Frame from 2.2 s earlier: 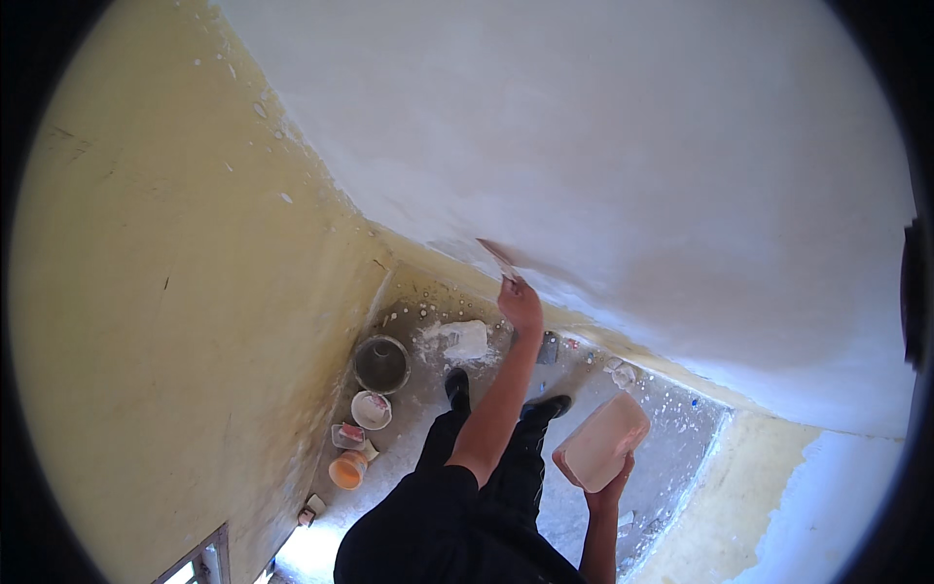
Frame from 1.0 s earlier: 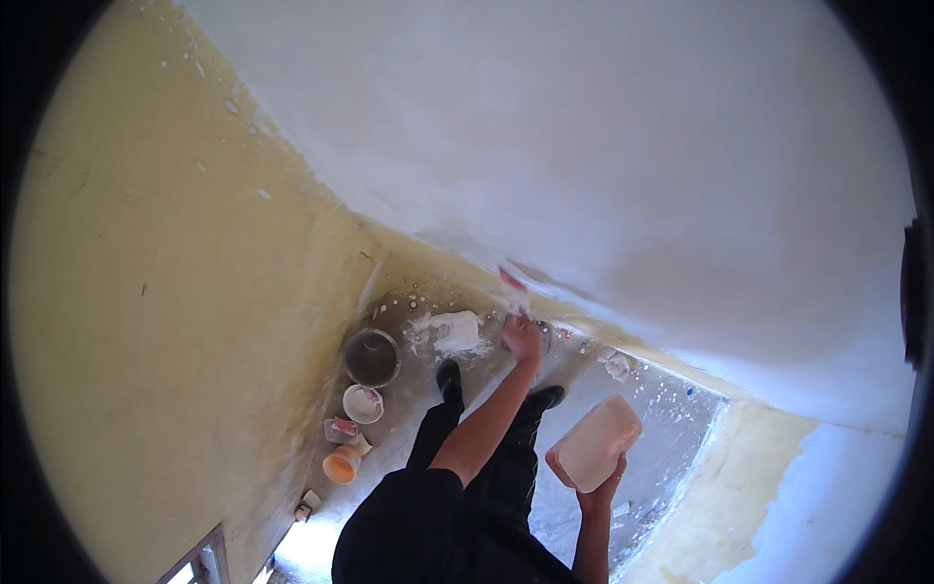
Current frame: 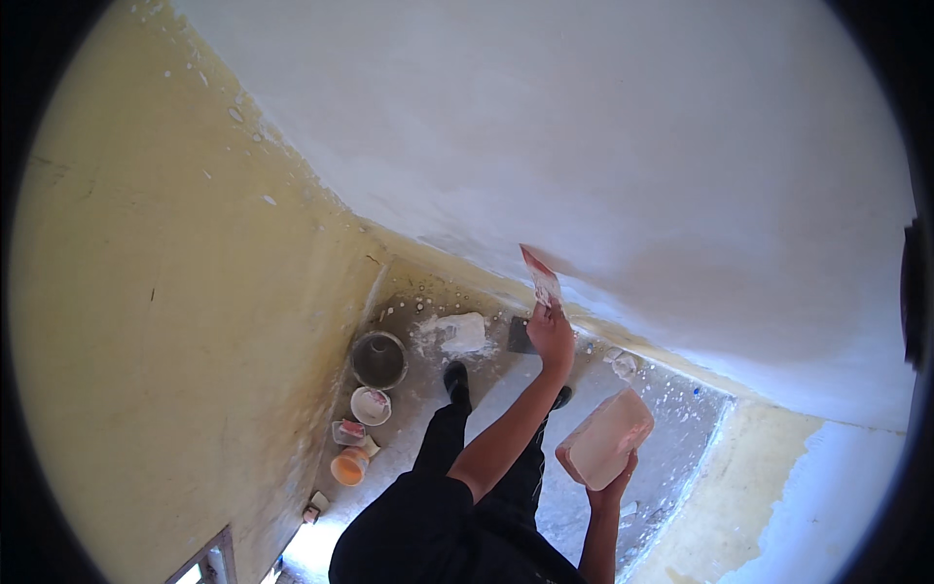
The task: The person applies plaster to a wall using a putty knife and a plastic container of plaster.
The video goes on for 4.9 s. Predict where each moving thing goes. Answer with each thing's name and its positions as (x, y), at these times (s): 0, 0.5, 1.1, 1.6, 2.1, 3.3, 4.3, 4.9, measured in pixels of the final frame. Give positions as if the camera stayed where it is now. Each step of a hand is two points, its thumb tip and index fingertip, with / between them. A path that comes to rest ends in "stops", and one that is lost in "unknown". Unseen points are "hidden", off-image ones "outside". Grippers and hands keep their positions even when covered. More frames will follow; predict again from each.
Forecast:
red putty knife: (541, 277) (507, 258) (483, 279) (533, 265) (513, 278) (552, 251) (526, 362) (540, 364)
plastic container of plaster: (604, 438) (606, 439) (615, 446) (617, 447) (612, 446) (609, 413) (541, 387) (540, 390)
left hand: (554, 298)/(555, 290) (524, 277)/(521, 273) (494, 291)/(488, 289) (553, 281)/(547, 270) (523, 304)/(524, 304) (545, 286)/(547, 290) (525, 396)/(519, 384) (544, 397)/(541, 385)
right hand: (639, 449)/(618, 429) (639, 447)/(619, 426) (646, 458)/(630, 438) (647, 459)/(630, 439) (643, 459)/(626, 439) (638, 423)/(622, 401) (570, 394)/(562, 366) (569, 400)/(561, 364)

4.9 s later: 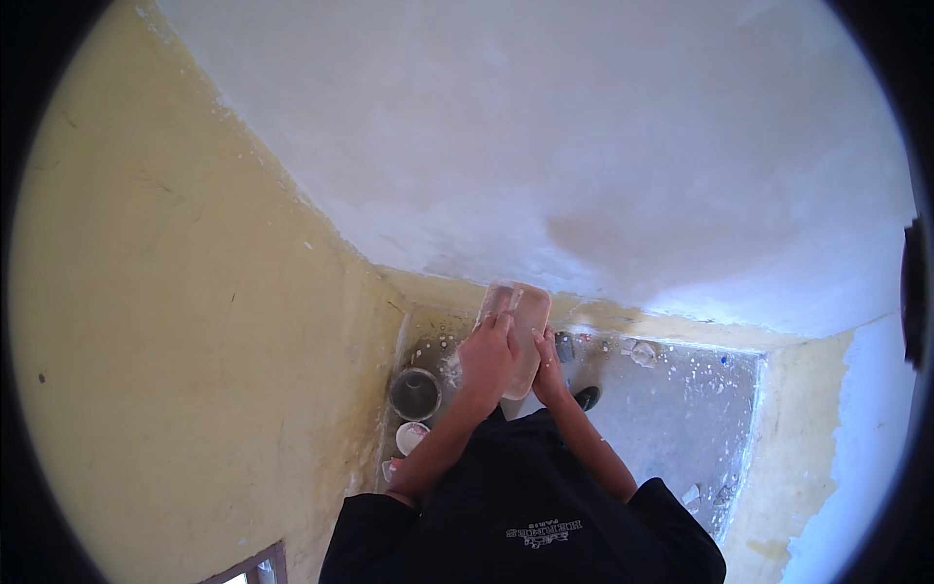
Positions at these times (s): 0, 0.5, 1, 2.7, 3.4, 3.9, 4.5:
red putty knife: (501, 305) (521, 333) (493, 335) (440, 229) (449, 214) (414, 240) (407, 230)
plastic container of plaster: (518, 337) (510, 341) (524, 338) (650, 386) (633, 374) (629, 369) (627, 361)
left hand: (510, 328)/(507, 322) (513, 343)/(509, 339) (473, 333)/(480, 337) (467, 242)/(467, 242) (477, 228)/(456, 215) (408, 243)/(410, 241) (413, 244)/(414, 243)
right hand: (538, 335)/(533, 318) (539, 336)/(532, 322) (551, 338)/(543, 324) (679, 387)/(662, 372) (664, 374)/(644, 361) (662, 367)/(641, 355) (659, 359)/(638, 347)

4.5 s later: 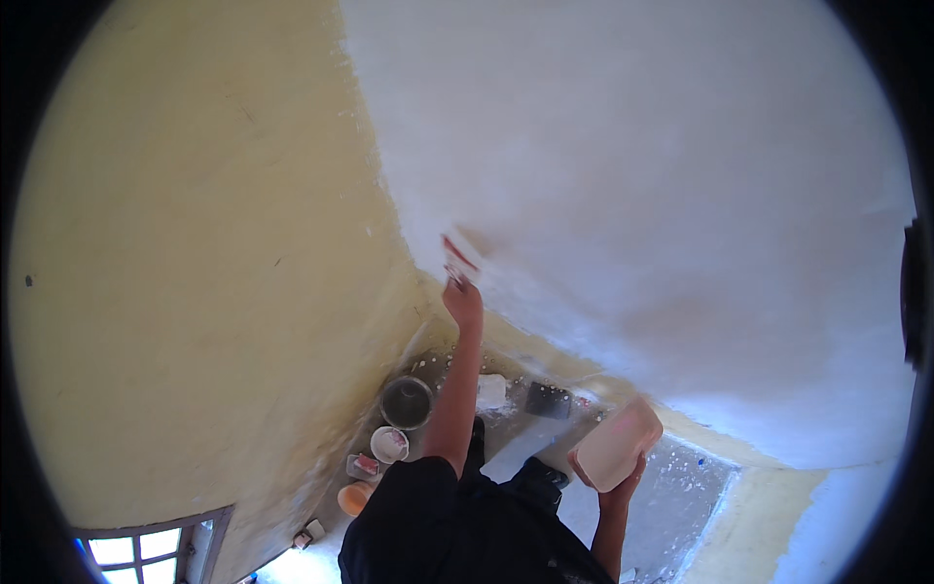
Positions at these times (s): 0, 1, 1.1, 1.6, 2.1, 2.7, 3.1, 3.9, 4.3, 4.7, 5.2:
red putty knife: (460, 258) (448, 237) (429, 215) (501, 250) (443, 260) (529, 269) (507, 272) (509, 277) (474, 287) (551, 313) (478, 266)
plastic container of plaster: (616, 444) (610, 445) (613, 436) (619, 445) (614, 446) (615, 424) (614, 438) (624, 441) (624, 436) (627, 439) (621, 451)
left hand: (462, 274)/(462, 273) (442, 244)/(441, 237) (419, 227)/(417, 215) (507, 280)/(491, 257) (442, 263)/(443, 263) (507, 287)/(505, 269) (520, 296)/(508, 278) (511, 291)/(511, 289) (479, 300)/(482, 299) (548, 335)/(543, 321) (479, 274)/(482, 273)
right hand: (644, 451)/(629, 434) (637, 451)/(623, 436) (640, 444)/(625, 429) (645, 453)/(629, 436) (641, 450)/(625, 433) (642, 431)/(628, 418) (644, 445)/(629, 431) (650, 448)/(636, 433) (651, 443)/(637, 428) (652, 450)/(638, 435) (645, 461)/(634, 446)

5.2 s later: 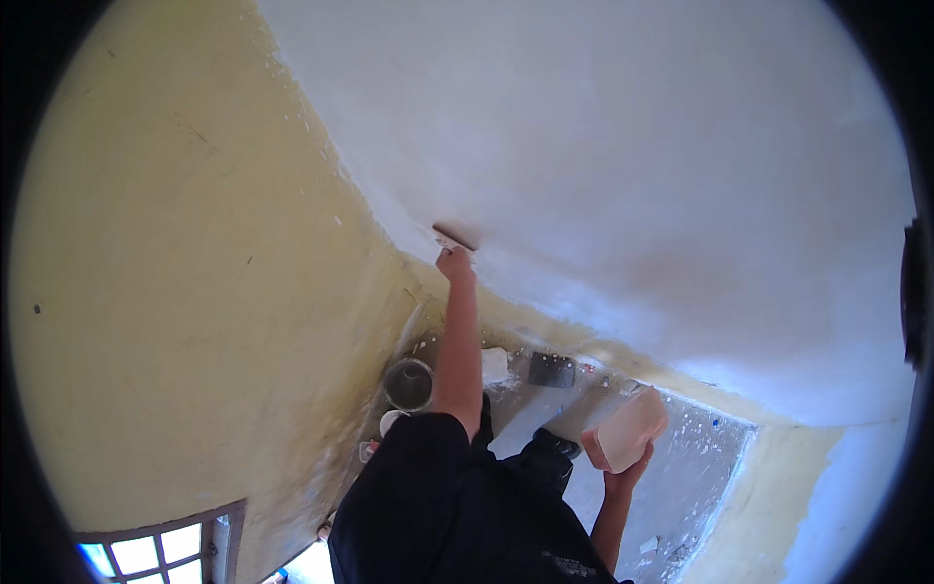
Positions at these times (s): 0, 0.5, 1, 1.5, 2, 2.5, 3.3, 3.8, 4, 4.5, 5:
red putty knife: (452, 241) (465, 244) (501, 290) (517, 225) (512, 247) (463, 264) (493, 211) (459, 273) (484, 244) (422, 153) (541, 347)
plastic container of plaster: (625, 429) (625, 418) (626, 422) (623, 420) (626, 423) (626, 428) (618, 419) (611, 414) (628, 427) (609, 400) (559, 371)
left hand: (455, 249)/(458, 247) (486, 261)/(489, 263) (509, 307)/(509, 305) (528, 253)/(531, 259) (527, 271)/(509, 253) (460, 265)/(461, 263) (521, 240)/(501, 217) (463, 278)/(464, 276) (470, 232)/(472, 231) (417, 183)/(428, 183) (542, 366)/(537, 361)
right hand: (651, 440)/(638, 423) (655, 427)/(639, 409) (656, 434)/(641, 417) (654, 428)/(639, 411) (654, 431)/(638, 413) (654, 437)/(638, 419) (651, 426)/(634, 407) (645, 428)/(630, 410) (654, 438)/(642, 420) (639, 408)/(621, 388) (585, 376)/(570, 361)

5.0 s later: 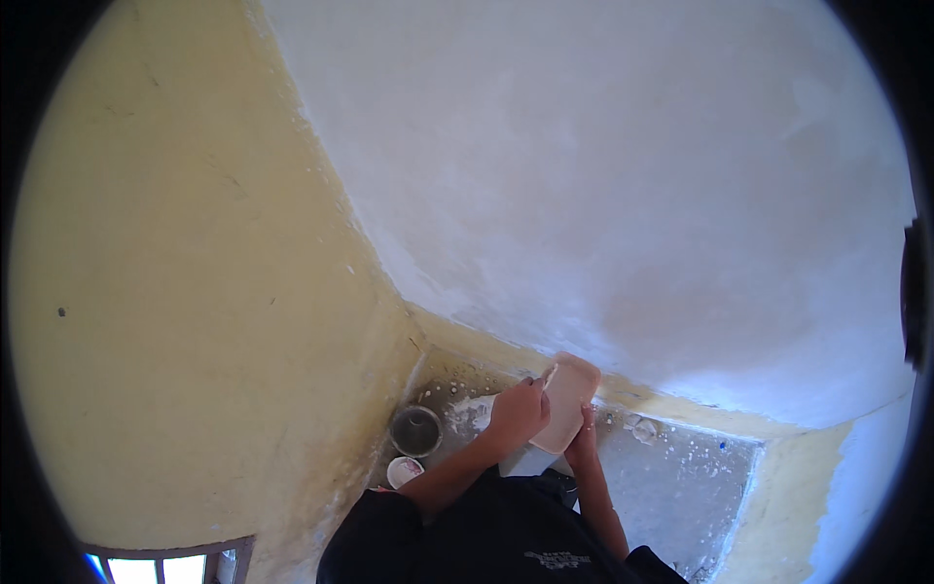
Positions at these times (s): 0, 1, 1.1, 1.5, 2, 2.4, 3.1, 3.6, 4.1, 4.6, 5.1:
red putty knife: (546, 377) (530, 391) (527, 389) (519, 366) (600, 335) (499, 337) (495, 267) (517, 313) (467, 339) (540, 327) (481, 353)
plastic container of plaster: (563, 401) (561, 394) (565, 396) (613, 425) (666, 472) (646, 468) (639, 457) (641, 465) (633, 462) (633, 458) (642, 456)
left hand: (548, 394)/(543, 390) (511, 384)/(513, 391) (509, 386)/(514, 391) (511, 375)/(516, 373) (595, 362)/(583, 347) (499, 339)/(497, 334) (487, 284)/(487, 274) (541, 331)/(522, 320) (478, 348)/(480, 348) (555, 352)/(544, 338) (496, 356)/(495, 355)
right hand: (588, 404)/(573, 392) (592, 397)/(571, 385) (597, 398)/(576, 386) (644, 427)/(628, 412) (687, 476)/(675, 458) (673, 473)/(660, 456) (667, 459)/(653, 442) (672, 471)/(658, 456) (664, 468)/(650, 454) (662, 461)/(648, 447) (666, 440)/(647, 431)

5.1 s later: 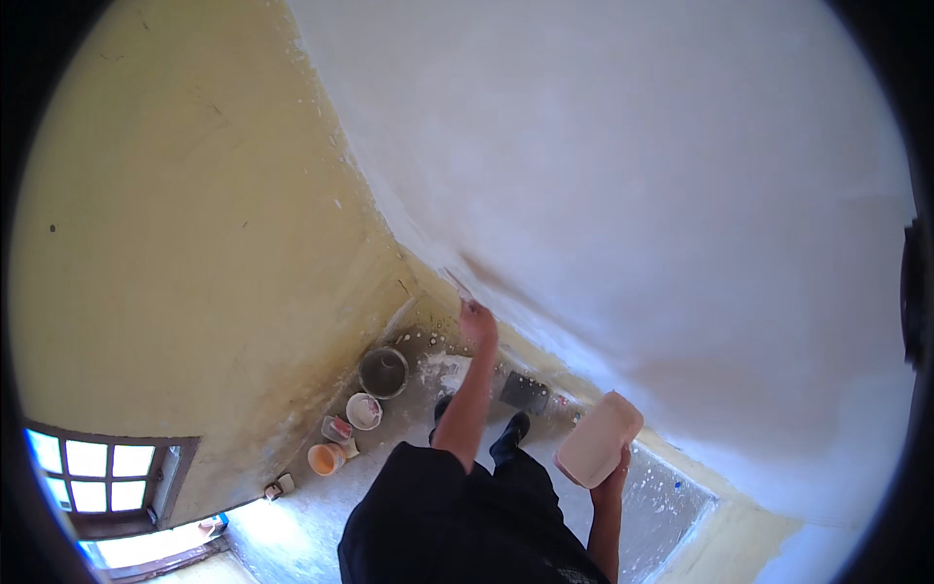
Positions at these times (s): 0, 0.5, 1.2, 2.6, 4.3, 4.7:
red putty knife: (458, 286) (467, 308) (470, 269) (498, 250) (484, 207) (461, 235)
plastic container of plaster: (598, 439) (610, 404) (613, 389) (612, 395) (610, 389) (618, 396)
left hand: (472, 292)/(473, 293) (479, 309)/(479, 310) (469, 280)/(470, 271) (498, 261)/(501, 259) (476, 215)/(481, 208) (467, 252)/(464, 248)
right hand: (628, 428)/(610, 413) (644, 400)/(625, 393) (641, 382)/(623, 379) (639, 389)/(622, 382) (641, 386)/(622, 378) (648, 395)/(630, 386)

